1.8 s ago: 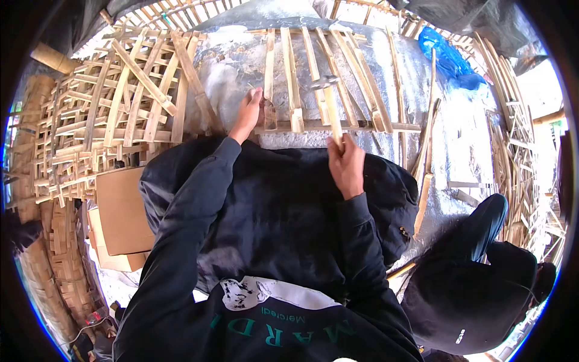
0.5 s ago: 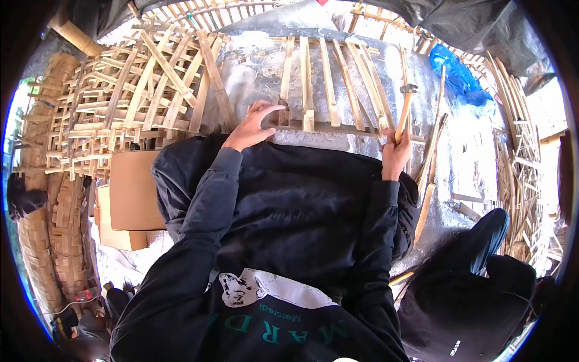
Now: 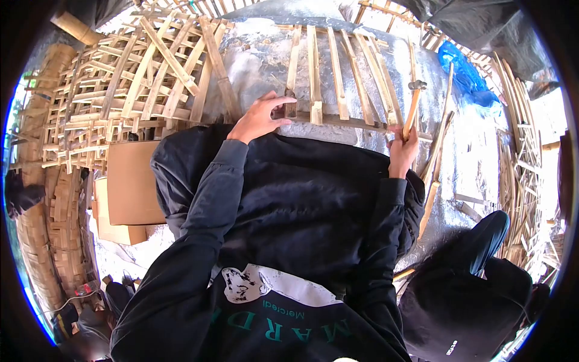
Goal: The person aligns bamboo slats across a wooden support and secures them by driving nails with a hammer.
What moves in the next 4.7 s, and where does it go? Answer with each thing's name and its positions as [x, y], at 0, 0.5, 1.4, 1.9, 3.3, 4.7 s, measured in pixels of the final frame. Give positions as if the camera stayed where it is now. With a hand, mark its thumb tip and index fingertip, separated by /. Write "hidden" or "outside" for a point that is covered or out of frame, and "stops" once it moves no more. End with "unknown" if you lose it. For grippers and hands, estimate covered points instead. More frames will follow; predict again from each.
hammer with wooden handle: [413, 109] [410, 108] [404, 106] [403, 106] [400, 106] [393, 104]
left hand: [288, 121]/[296, 100] [288, 122]/[300, 100] [288, 122]/[288, 95] [284, 121]/[289, 94] [270, 104]/[263, 110] [280, 109]/[279, 115]
right hand: [398, 129]/[399, 132] [397, 127]/[397, 132] [393, 125]/[395, 132] [392, 124]/[393, 132] [391, 125]/[392, 128] [385, 124]/[387, 129]

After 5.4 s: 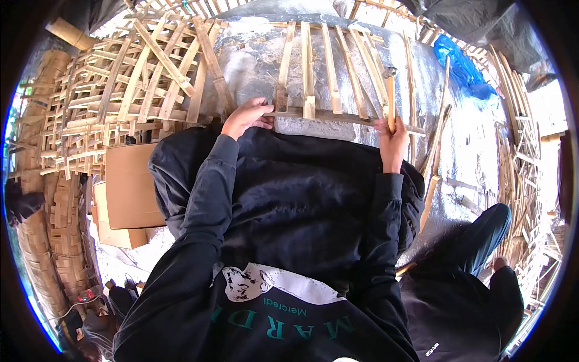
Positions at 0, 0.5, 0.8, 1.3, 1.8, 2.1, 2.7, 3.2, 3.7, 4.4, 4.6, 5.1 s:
hammer with wooden handle: [391, 99] [396, 101] [400, 102] [400, 101] [401, 101] [429, 109] [427, 110] [433, 115] [433, 112] [434, 116] stops
left hand: [273, 107]/[273, 110] [274, 105]/[274, 111] [276, 106]/[272, 111] [276, 104]/[267, 106] [274, 105]/[264, 105] [273, 107]/[271, 95] [262, 109]/[269, 90] [265, 104]/[269, 93] [271, 98]/[270, 96] [273, 99]/[271, 97] [273, 99]/[272, 99] [277, 102]/[273, 107]
right hand: [383, 119]/[385, 121] [388, 122]/[387, 122] [389, 121]/[391, 121] [390, 119]/[391, 119] [392, 120]/[392, 120] [415, 123]/[413, 128] [414, 121]/[418, 129] [417, 119]/[418, 126] [418, 119]/[417, 128] [420, 121]/[420, 127] stops

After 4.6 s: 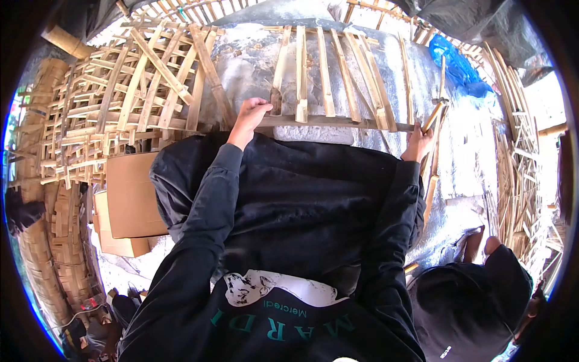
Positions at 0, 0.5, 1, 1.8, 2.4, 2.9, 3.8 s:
left hand: [271, 106]/[270, 106] [275, 109]/[271, 113] [272, 111]/[269, 113] [269, 108]/[268, 111] [270, 109]/[270, 111] [269, 109]/[269, 111] [277, 141]/[267, 99]

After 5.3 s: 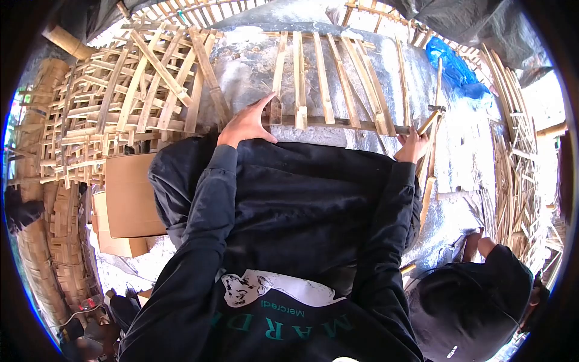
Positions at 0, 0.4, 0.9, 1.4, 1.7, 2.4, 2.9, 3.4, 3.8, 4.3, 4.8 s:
hammer with wooden handle: [428, 122] [428, 121] [427, 121] [427, 121] [428, 121] [435, 118] [353, 110] [292, 124] [293, 124] [298, 125] [307, 111]
dark bamboo cross strip: [336, 122] [334, 122] [336, 122] [336, 122] [336, 122] [337, 123] [333, 123] [324, 122] stops
left hand: [273, 140]/[276, 92] [272, 139]/[276, 92] [273, 140]/[277, 94] [273, 140]/[277, 92] [273, 141]/[277, 92] [278, 126]/[278, 95] stops
right hand: [413, 126]/[412, 128] [413, 125]/[413, 126] [412, 126]/[413, 126] [413, 126]/[413, 127] [413, 126]/[413, 128] [420, 129]/[424, 135] [346, 141]/[349, 147] [297, 150]/[307, 153] [300, 147]/[311, 151] [303, 150]/[312, 155] [308, 142]/[316, 149]

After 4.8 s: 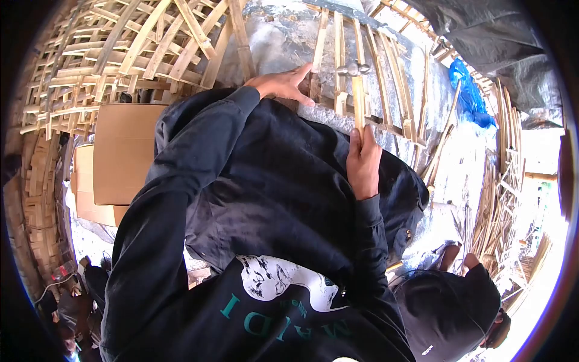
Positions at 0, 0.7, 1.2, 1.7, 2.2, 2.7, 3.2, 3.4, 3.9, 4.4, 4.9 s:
hammer with wooden handle: [358, 100] [340, 110] [352, 95] [362, 92] [341, 109] [342, 107] [360, 92] [341, 102] [351, 100] [361, 106] [382, 109]
right hand: [352, 131]/[357, 139] [346, 134]/[352, 138] [349, 127]/[355, 131] [354, 124]/[360, 127] [343, 134]/[351, 133] [350, 133]/[357, 132] [362, 121]/[368, 124] [353, 130]/[359, 127] [353, 129]/[359, 132] [359, 131]/[363, 143] [379, 135]/[388, 129]

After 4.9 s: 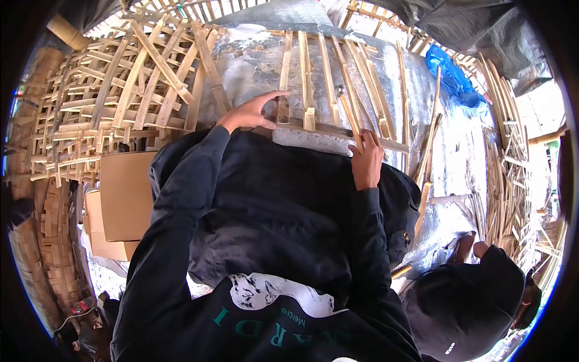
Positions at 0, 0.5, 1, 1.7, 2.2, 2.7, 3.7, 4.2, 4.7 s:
hammer with wooden handle: [350, 118] [356, 116] [362, 113] [360, 113] [360, 112] [356, 117] [303, 121] [310, 114] [303, 125]
right hand: [353, 144]/[360, 135] [359, 142]/[365, 136] [362, 138]/[368, 134] [361, 137]/[368, 135] [361, 136]/[369, 133] [354, 139]/[363, 140] [315, 146]/[323, 145] [313, 145]/[323, 144] [316, 150]/[324, 147]

